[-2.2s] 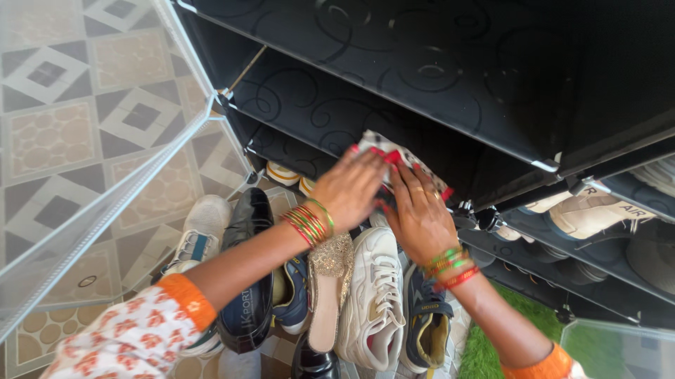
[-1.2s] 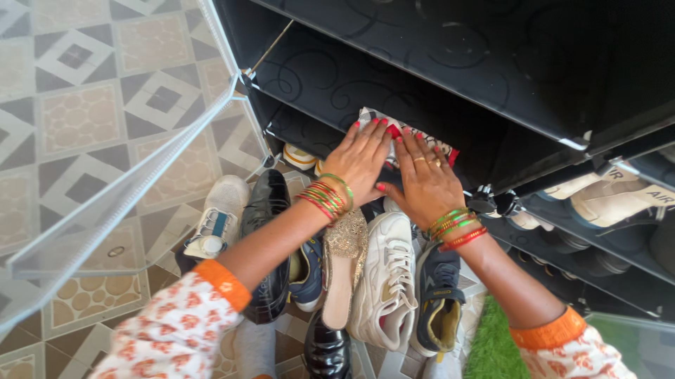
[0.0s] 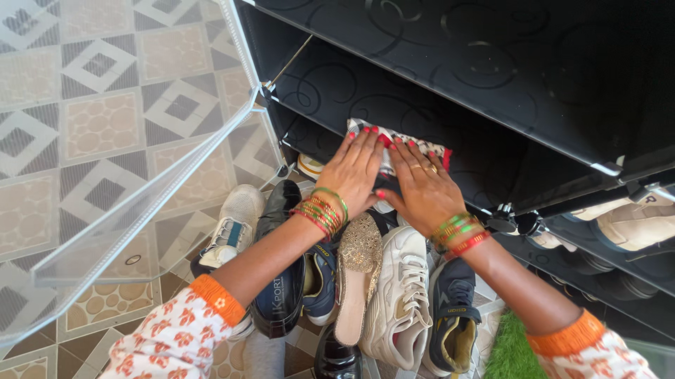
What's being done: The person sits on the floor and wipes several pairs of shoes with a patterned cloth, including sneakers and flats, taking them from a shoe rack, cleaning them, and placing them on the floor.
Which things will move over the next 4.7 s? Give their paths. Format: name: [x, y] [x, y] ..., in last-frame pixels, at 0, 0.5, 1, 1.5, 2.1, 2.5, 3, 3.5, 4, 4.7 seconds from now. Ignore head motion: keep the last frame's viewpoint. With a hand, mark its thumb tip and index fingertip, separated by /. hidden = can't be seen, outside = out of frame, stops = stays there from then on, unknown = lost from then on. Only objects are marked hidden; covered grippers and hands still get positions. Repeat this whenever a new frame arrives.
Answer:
red and white patterned cloth: [397, 147] [379, 138] [368, 132] [351, 129] [328, 109] [337, 111] [354, 122] [368, 123] [403, 132] [424, 145]
left hand: [378, 198]/[378, 139] [371, 188]/[361, 127] [361, 184]/[349, 121] [344, 182]/[333, 118] [331, 155]/[314, 95] [339, 159]/[325, 97] [356, 175]/[346, 110] [378, 179]/[361, 110] [411, 196]/[396, 124] [409, 213]/[419, 135]
right hand: [382, 194]/[396, 147] [368, 184]/[376, 138] [356, 177]/[366, 129] [344, 173]/[351, 126] [324, 149]/[327, 106] [332, 155]/[338, 106] [350, 171]/[359, 120] [363, 169]/[373, 118] [397, 178]/[410, 127] [410, 191]/[431, 145]

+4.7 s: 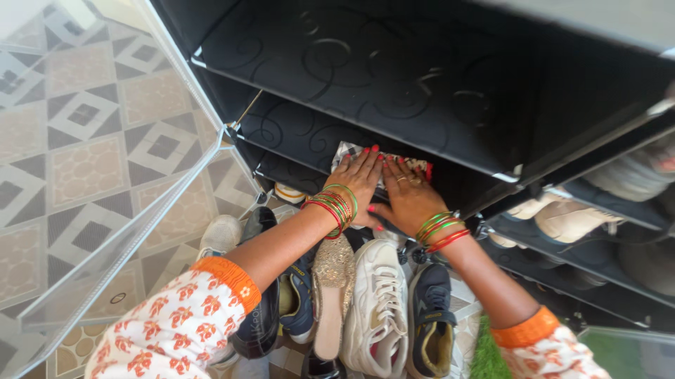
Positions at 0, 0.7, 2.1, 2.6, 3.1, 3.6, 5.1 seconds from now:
red and white patterned cloth: [382, 164] [400, 181] [399, 186] [402, 189] [391, 178] [391, 180] [348, 149]
left hand: [375, 229]/[377, 155] [391, 200]/[392, 172] [376, 230]/[394, 177] [378, 204]/[395, 180] [367, 193]/[384, 171] [369, 197]/[383, 174] [364, 168]/[369, 137]
right hand: [374, 208]/[389, 163] [392, 239]/[405, 181] [396, 238]/[405, 186] [402, 234]/[407, 188] [409, 203]/[397, 176] [402, 202]/[395, 175] [416, 187]/[395, 143]

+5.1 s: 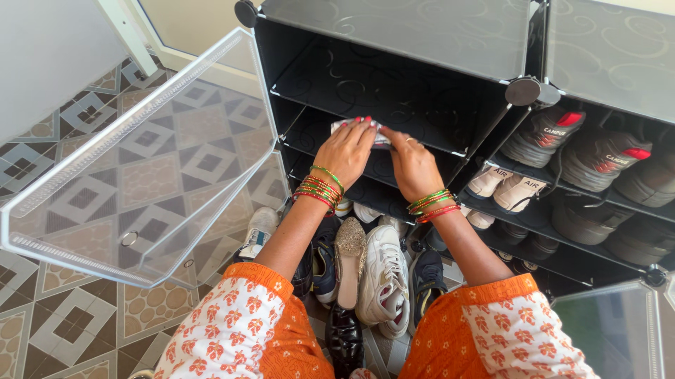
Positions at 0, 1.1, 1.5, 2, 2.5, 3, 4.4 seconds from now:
red and white patterned cloth: [361, 132] [409, 133] [411, 125] [412, 129] [404, 128] [395, 124] [357, 110]
left hand: [369, 141]/[372, 126] [403, 153]/[405, 130] [402, 141]/[404, 123] [400, 143]/[405, 128] [392, 140]/[395, 126] [383, 134]/[385, 122] [353, 124]/[351, 105]
right hand: [395, 150]/[384, 128] [410, 152]/[417, 131] [410, 143]/[420, 123] [410, 146]/[421, 129] [404, 146]/[414, 126] [396, 145]/[404, 124] [359, 124]/[365, 107]

